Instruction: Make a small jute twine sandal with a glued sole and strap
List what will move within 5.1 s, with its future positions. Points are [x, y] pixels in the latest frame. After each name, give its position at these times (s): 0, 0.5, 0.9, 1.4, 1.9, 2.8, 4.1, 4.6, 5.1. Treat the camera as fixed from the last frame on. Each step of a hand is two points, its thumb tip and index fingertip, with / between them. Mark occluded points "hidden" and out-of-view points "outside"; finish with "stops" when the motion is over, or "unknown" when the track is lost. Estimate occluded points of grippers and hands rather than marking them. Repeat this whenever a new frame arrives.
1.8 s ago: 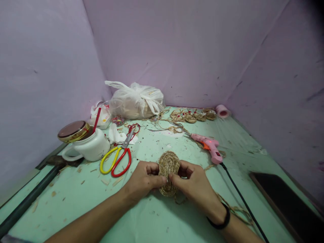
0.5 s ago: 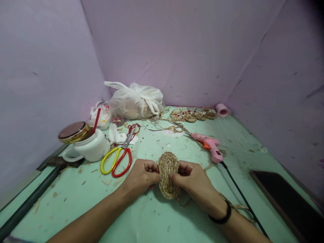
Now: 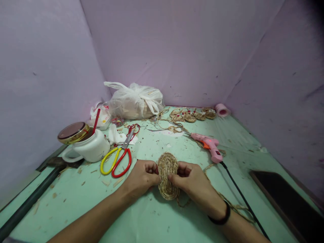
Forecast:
coiled jute twine sole: [168, 175] [167, 177] [166, 177] [166, 178] [165, 180] [164, 171] [162, 181] [155, 171] [157, 179]
left hand: [162, 180]/[160, 178] [164, 180]/[160, 179] [165, 179]/[160, 179] [164, 180]/[161, 179] [164, 182]/[164, 180] [164, 171]/[158, 175] [157, 162]/[154, 152] [152, 165]/[149, 160] [164, 173]/[160, 174]
right hand: [168, 178]/[163, 173] [168, 177]/[166, 176] [168, 180]/[164, 175] [168, 181]/[163, 176] [166, 182]/[161, 178] [169, 181]/[161, 166] [166, 187]/[160, 165] [174, 168]/[171, 155] [170, 170]/[166, 161]

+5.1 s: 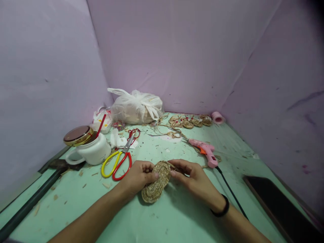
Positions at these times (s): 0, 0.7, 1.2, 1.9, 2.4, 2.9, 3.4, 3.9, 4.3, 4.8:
coiled jute twine sole: [156, 182] [163, 177] [164, 180] [161, 172] [161, 173] [171, 165] [174, 167] [172, 169] [172, 169] [170, 170]
left hand: [163, 176]/[160, 177] [165, 177]/[167, 176] [165, 180]/[167, 179] [162, 172]/[163, 168] [163, 174]/[164, 171] [163, 167]/[169, 164] [158, 164]/[158, 162] [160, 169]/[163, 161] [161, 175]/[165, 158] [160, 168]/[158, 161]
right hand: [169, 173]/[165, 165] [172, 167]/[171, 162] [179, 162]/[175, 160] [174, 170]/[171, 170] [170, 171]/[172, 176] [169, 171]/[165, 163] [179, 160]/[171, 163] [177, 161]/[171, 165] [176, 162]/[169, 164] [174, 164]/[167, 168]

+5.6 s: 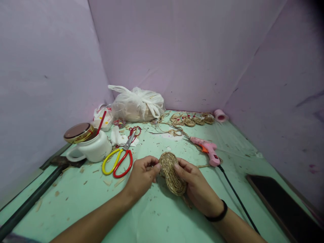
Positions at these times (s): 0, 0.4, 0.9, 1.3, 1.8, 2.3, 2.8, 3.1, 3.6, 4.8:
coiled jute twine sole: [172, 173] [173, 174] [174, 174] [174, 174] [169, 188] [147, 146] [156, 155] [145, 148] [146, 151] [144, 149]
pink hot glue gun: [208, 148] [208, 148] [208, 148] [208, 148] [208, 148] [208, 148] [208, 148] [208, 148] [206, 145] [188, 172]
left hand: [163, 165]/[160, 168] [161, 163]/[159, 164] [162, 163]/[161, 164] [163, 163]/[161, 163] [166, 178]/[163, 179] [146, 159]/[146, 151] [154, 165]/[155, 161] [146, 159]/[143, 155] [146, 151]/[139, 157] [144, 149]/[137, 155]
right hand: [173, 165]/[167, 160] [173, 163]/[168, 160] [176, 162]/[169, 158] [177, 162]/[170, 158] [168, 179]/[165, 157] [164, 185]/[160, 169] [168, 157]/[165, 155] [215, 149]/[222, 151] [210, 151]/[215, 157] [189, 183]/[183, 170]

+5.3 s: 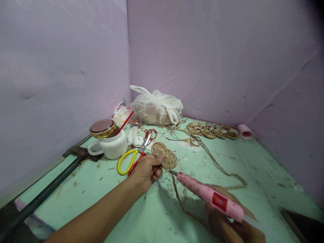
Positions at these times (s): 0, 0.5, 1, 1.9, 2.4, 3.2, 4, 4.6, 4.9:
coiled jute twine sole: [164, 155] [164, 156] [164, 155] [167, 156] [168, 158] [171, 160] [173, 164] [170, 158] [169, 157]
pink hot glue gun: [213, 197] hidden hidden [222, 186] [221, 183] [220, 181] [221, 179] [237, 163] [236, 160]
left hand: [166, 156]/[157, 162] [166, 156]/[156, 162] [165, 156]/[156, 161] [168, 158]/[158, 163] [170, 158]/[161, 164] [173, 161]/[166, 169] [174, 163]/[167, 171] [172, 160]/[163, 166] [171, 159]/[161, 166]

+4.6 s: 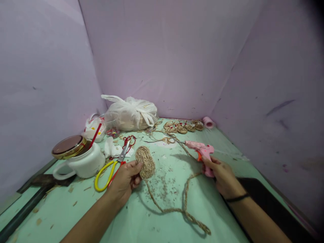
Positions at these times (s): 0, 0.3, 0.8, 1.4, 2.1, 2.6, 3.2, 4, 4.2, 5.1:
coiled jute twine sole: [145, 162] [144, 162] [142, 161] [144, 166] [149, 171] [152, 177] [154, 184] [154, 188] [160, 202] [167, 194]
left hand: [147, 163]/[140, 171] [145, 163]/[138, 172] [145, 164]/[139, 169] [148, 169]/[141, 173] [152, 174]/[146, 177] [153, 181]/[150, 181] [154, 189]/[151, 189] [155, 194]/[155, 194] [157, 208]/[156, 208] [168, 212]/[166, 206]
right hand: [200, 156]/[201, 160] [200, 151]/[206, 158] [154, 196]/[153, 202] [164, 185]/[160, 185] [170, 180]/[164, 179] [169, 180]/[167, 181] [168, 182]/[168, 183] [167, 187]/[170, 190] [175, 203]/[174, 203] [180, 205]/[181, 208]

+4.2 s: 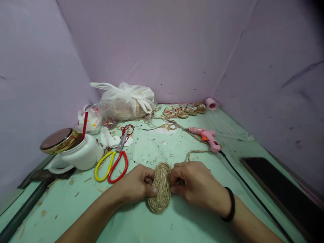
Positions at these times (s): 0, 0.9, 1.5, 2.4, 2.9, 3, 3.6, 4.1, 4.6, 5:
coiled jute twine sole: [160, 188] [168, 180] [169, 179] [166, 183] [167, 183] [166, 183] [166, 186] [181, 161] [178, 166] [177, 169]
left hand: [158, 194]/[157, 194] [169, 196]/[167, 191] [170, 193]/[169, 190] [155, 181]/[157, 186] [156, 179]/[158, 182] [154, 175]/[157, 178] [161, 179]/[161, 184] [164, 178]/[165, 176] [169, 171]/[167, 182] [167, 171]/[164, 181]
right hand: [176, 188]/[175, 188] [182, 189]/[182, 192] [179, 186]/[181, 188] [177, 190]/[173, 193] [186, 175]/[182, 176] [187, 176]/[183, 175] [178, 188]/[174, 189] [185, 165]/[180, 156] [185, 177]/[180, 161] [183, 180]/[175, 162]

